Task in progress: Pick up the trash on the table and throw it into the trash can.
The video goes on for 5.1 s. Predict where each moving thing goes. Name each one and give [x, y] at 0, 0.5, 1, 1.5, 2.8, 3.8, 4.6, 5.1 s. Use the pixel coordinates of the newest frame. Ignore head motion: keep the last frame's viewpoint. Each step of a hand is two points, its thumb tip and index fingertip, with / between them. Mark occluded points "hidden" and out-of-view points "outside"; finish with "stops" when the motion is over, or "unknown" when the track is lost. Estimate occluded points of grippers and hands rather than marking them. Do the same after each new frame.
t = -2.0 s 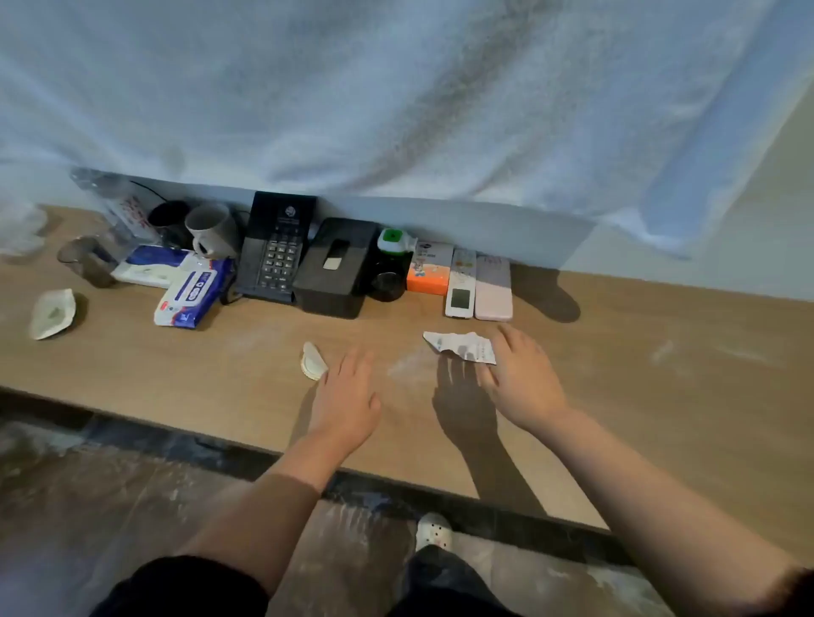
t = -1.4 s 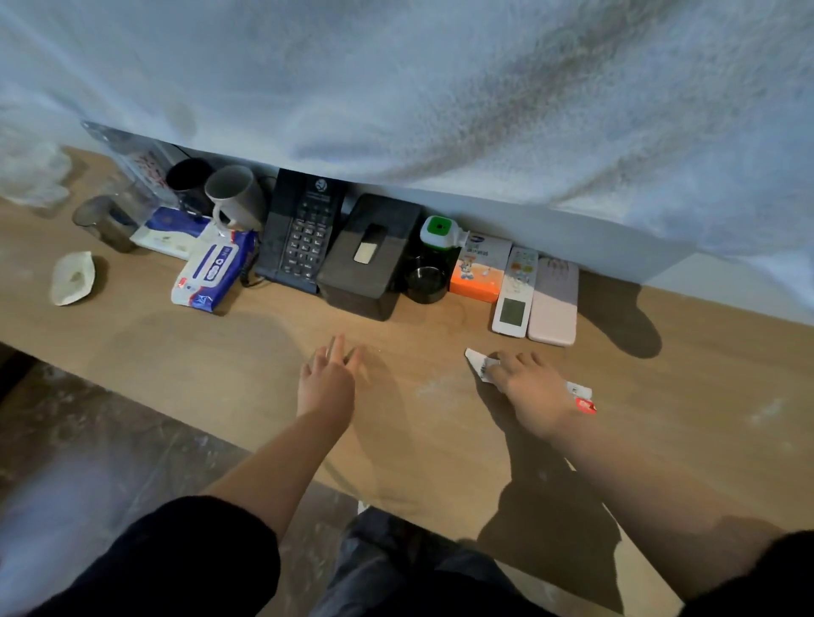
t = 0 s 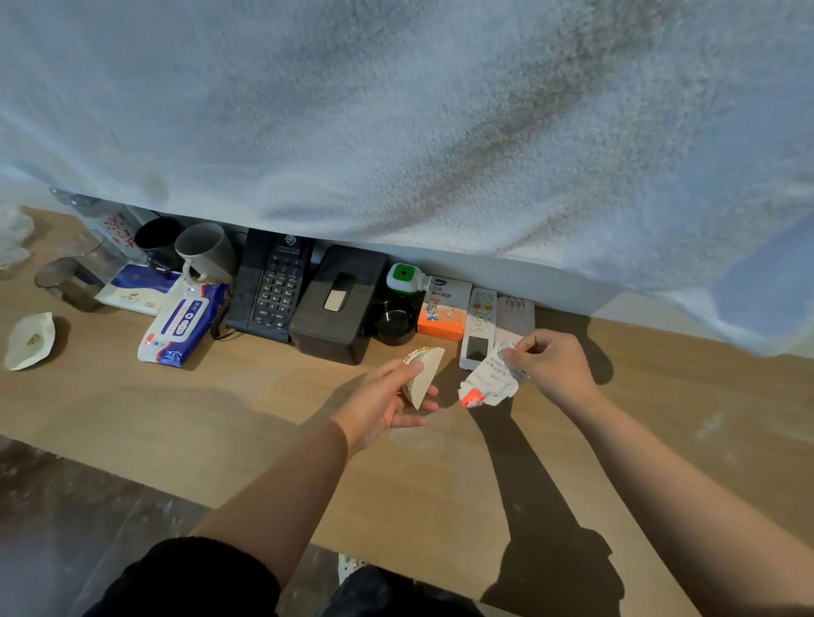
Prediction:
flattened white paper cup: [424, 373] [456, 394] [450, 400] [406, 389] outside hidden hidden hidden
crumpled white printed wrapper: [491, 379] [487, 365] [467, 360] [427, 363] outside [252, 434] hidden hidden
left hand: [422, 360]/[427, 363] [446, 384]/[446, 375] [444, 388]/[436, 380] [412, 363]/[418, 357] outside [209, 444]/[212, 427] [4, 521]/[7, 477] outside
right hand: [504, 350]/[511, 361] [494, 337]/[504, 347] [483, 359]/[486, 358] [442, 403]/[428, 395] outside [251, 430]/[266, 428] [38, 516]/[58, 468] [21, 451]/[44, 396]

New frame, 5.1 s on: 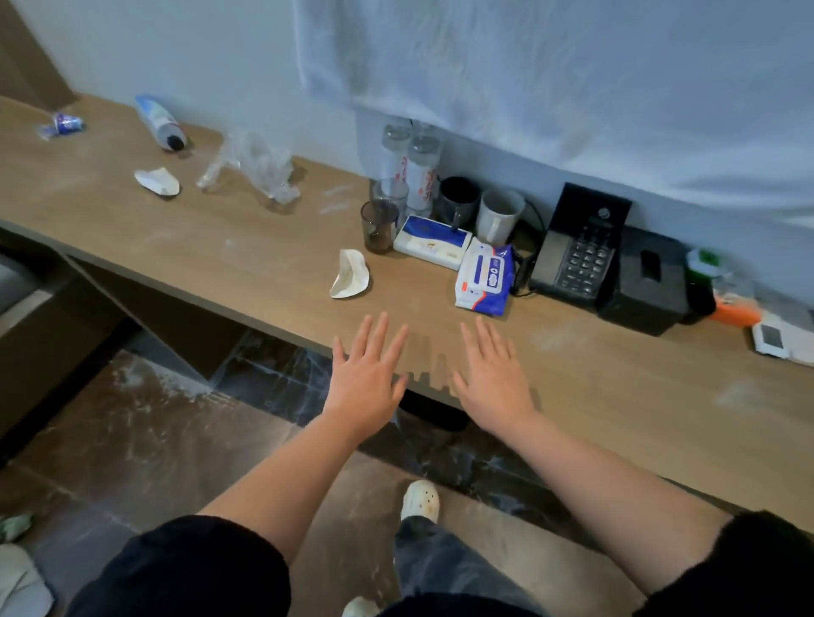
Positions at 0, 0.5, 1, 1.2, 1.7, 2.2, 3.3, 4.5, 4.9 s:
stained flattened paper cup: [350, 274] [350, 274] [349, 273] [344, 249] [270, 202] [261, 149] [305, 152] [347, 269] [287, 343]
clear plastic bag: [254, 164] [254, 164] [254, 164] [254, 164] [254, 164] [254, 164] [260, 171] [290, 297] [260, 370]
left hand: [407, 368]/[404, 318] [367, 286]/[363, 279] [329, 272]/[327, 280] [325, 256]/[320, 259] [252, 197]/[263, 202] [217, 135]/[218, 126] [258, 173]/[278, 137] [272, 290]/[284, 268] [243, 373]/[251, 351]
right hand: [452, 364]/[467, 317] [435, 278]/[442, 249] [392, 261]/[388, 233] [371, 244]/[371, 211] [275, 201]/[269, 178] [260, 144]/[259, 145] [303, 146]/[304, 149] [354, 262]/[358, 266] [306, 355]/[309, 350]

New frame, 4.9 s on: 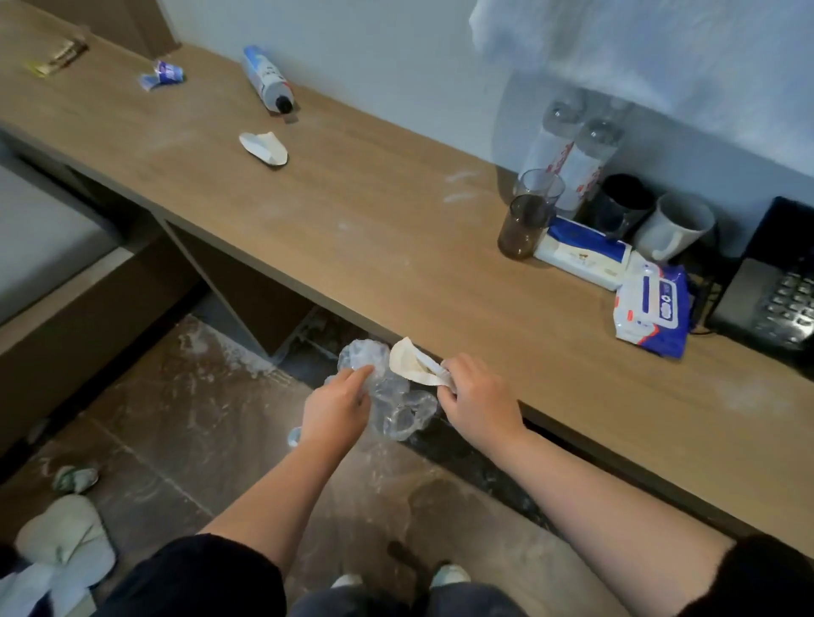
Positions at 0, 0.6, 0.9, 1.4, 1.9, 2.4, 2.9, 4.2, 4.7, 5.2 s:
stained flattened paper cup: [418, 364] [460, 394] [507, 405] hidden hidden hidden hidden hidden hidden hidden
clear plastic bag: [385, 392] [427, 414] [454, 421] [466, 424] [492, 421] [508, 426] [508, 426] hidden hidden hidden
left hand: [361, 391]/[368, 364] [413, 404]/[413, 398] [441, 399]/[447, 386] [460, 401]/[465, 395] [486, 398]/[488, 392] [489, 402]/[492, 378] [407, 391]/[405, 358] [220, 209]/[198, 140] [219, 131]/[210, 86] [204, 128]/[207, 97]
right hand: [442, 383]/[445, 377] [467, 404]/[471, 404] [516, 414]/[518, 416] [478, 414]/[484, 385] [514, 408]/[513, 415] [517, 411]/[533, 390] [430, 394]/[447, 364] [271, 200]/[293, 134] [280, 133]/[294, 91] [263, 149]/[288, 139]

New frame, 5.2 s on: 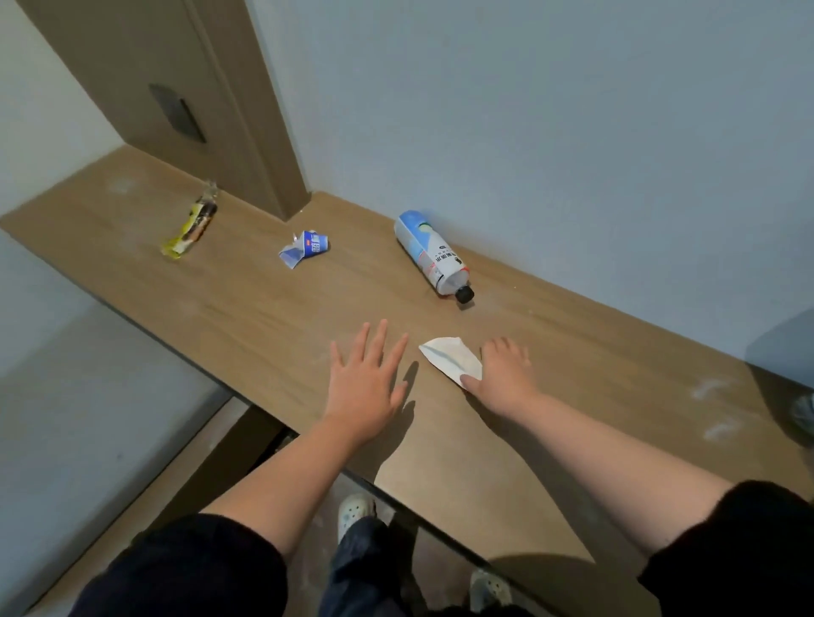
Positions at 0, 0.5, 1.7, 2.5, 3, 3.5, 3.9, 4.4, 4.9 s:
flattened white paper cup: [453, 360] [426, 344] [349, 225] [356, 235] [370, 244] [472, 287] [652, 390] [799, 539] outside
small blue wrapper: [305, 247] [305, 247] [318, 241] [306, 262] [321, 246] [416, 292] [593, 410] [747, 566] outside
left hand: [406, 374]/[404, 328] [335, 321]/[345, 282] [318, 246]/[312, 247] [299, 258]/[298, 257] [324, 238]/[326, 233] [417, 282]/[418, 281] [580, 392]/[585, 389] [722, 532]/[724, 527] outside
right hand: [461, 374]/[483, 349] [433, 352]/[441, 341] [358, 231]/[358, 233] [366, 242]/[364, 241] [380, 253]/[380, 254] [485, 299]/[487, 298] [678, 403]/[672, 398] outside outside

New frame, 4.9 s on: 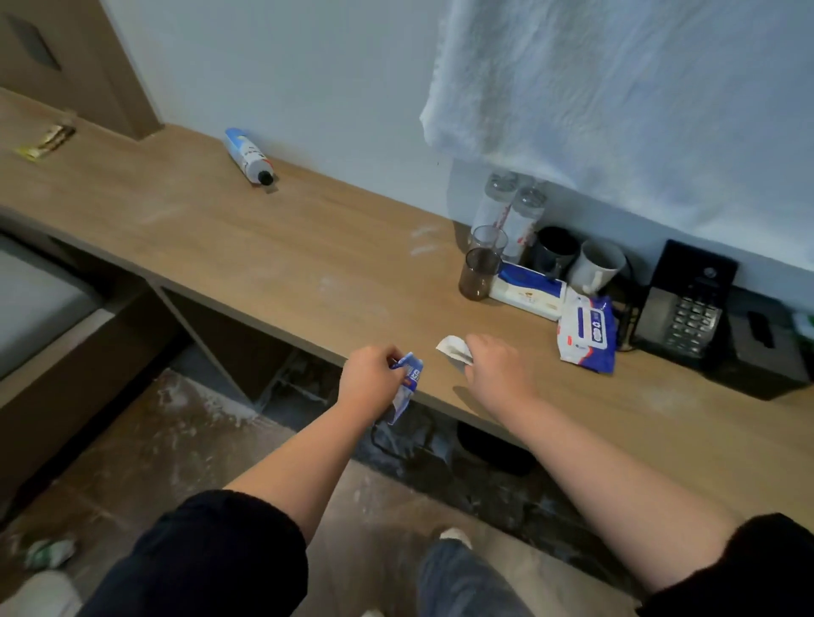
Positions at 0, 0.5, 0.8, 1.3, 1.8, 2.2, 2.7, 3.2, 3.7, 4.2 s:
flattened white paper cup: [454, 349] [494, 463] [499, 471] [506, 444] hidden hidden hidden hidden hidden hidden
small blue wrapper: [406, 383] [450, 476] [460, 475] [474, 456] [492, 437] hidden hidden hidden hidden hidden
left hand: [398, 366]/[402, 365] [439, 462]/[444, 462] [453, 468]/[456, 468] [469, 447]/[465, 441] [486, 433]/[483, 427] [484, 445]/[485, 421] [477, 479]/[472, 447] [477, 482]/[472, 431] [423, 378]/[419, 324] [281, 279]/[266, 230]
right hand: [466, 359]/[465, 352] [501, 477]/[505, 468] [503, 477]/[505, 463] [503, 450]/[514, 435] [516, 453]/[529, 430] [512, 452]/[523, 431] [492, 479]/[503, 446] [494, 486]/[502, 437] [451, 367]/[470, 318] [304, 267]/[322, 217]

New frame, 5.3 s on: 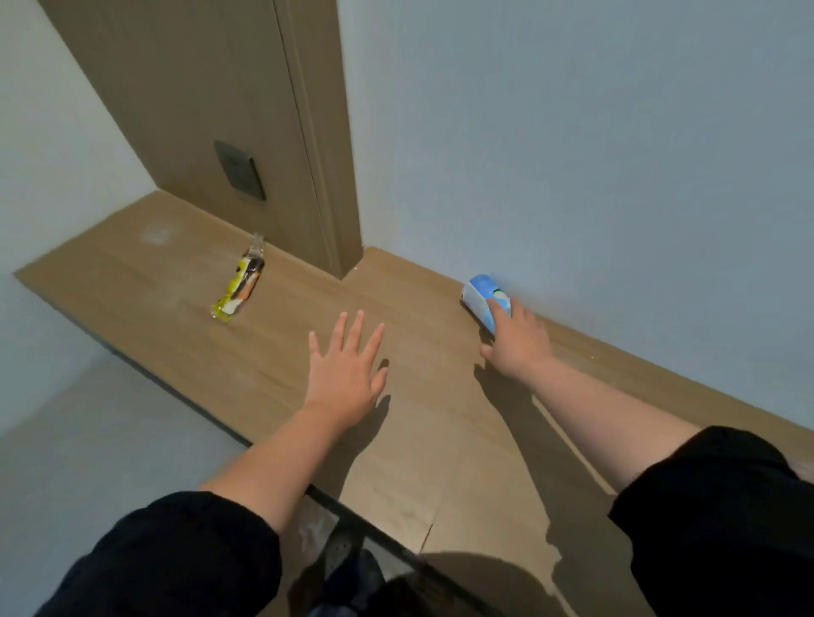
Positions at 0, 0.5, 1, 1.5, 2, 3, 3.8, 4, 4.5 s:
plastic bottle with blue and white label: [499, 313] [510, 324] [410, 313] [316, 280] [316, 279] [525, 359] outside outside outside
yellow snack wrapper: [239, 281] [239, 281] [239, 281] [244, 271] [254, 280] [427, 359] outside outside outside
left hand: [386, 361]/[380, 318] [368, 316]/[373, 281] [316, 304]/[316, 269] [235, 290]/[213, 283] [229, 303]/[226, 299] [413, 388]/[409, 374] outside outside outside
right hand: [482, 346]/[492, 302] [496, 337]/[507, 295] [401, 337]/[405, 294] [305, 296]/[307, 250] [300, 296]/[310, 248] [528, 384]/[533, 345] outside outside outside

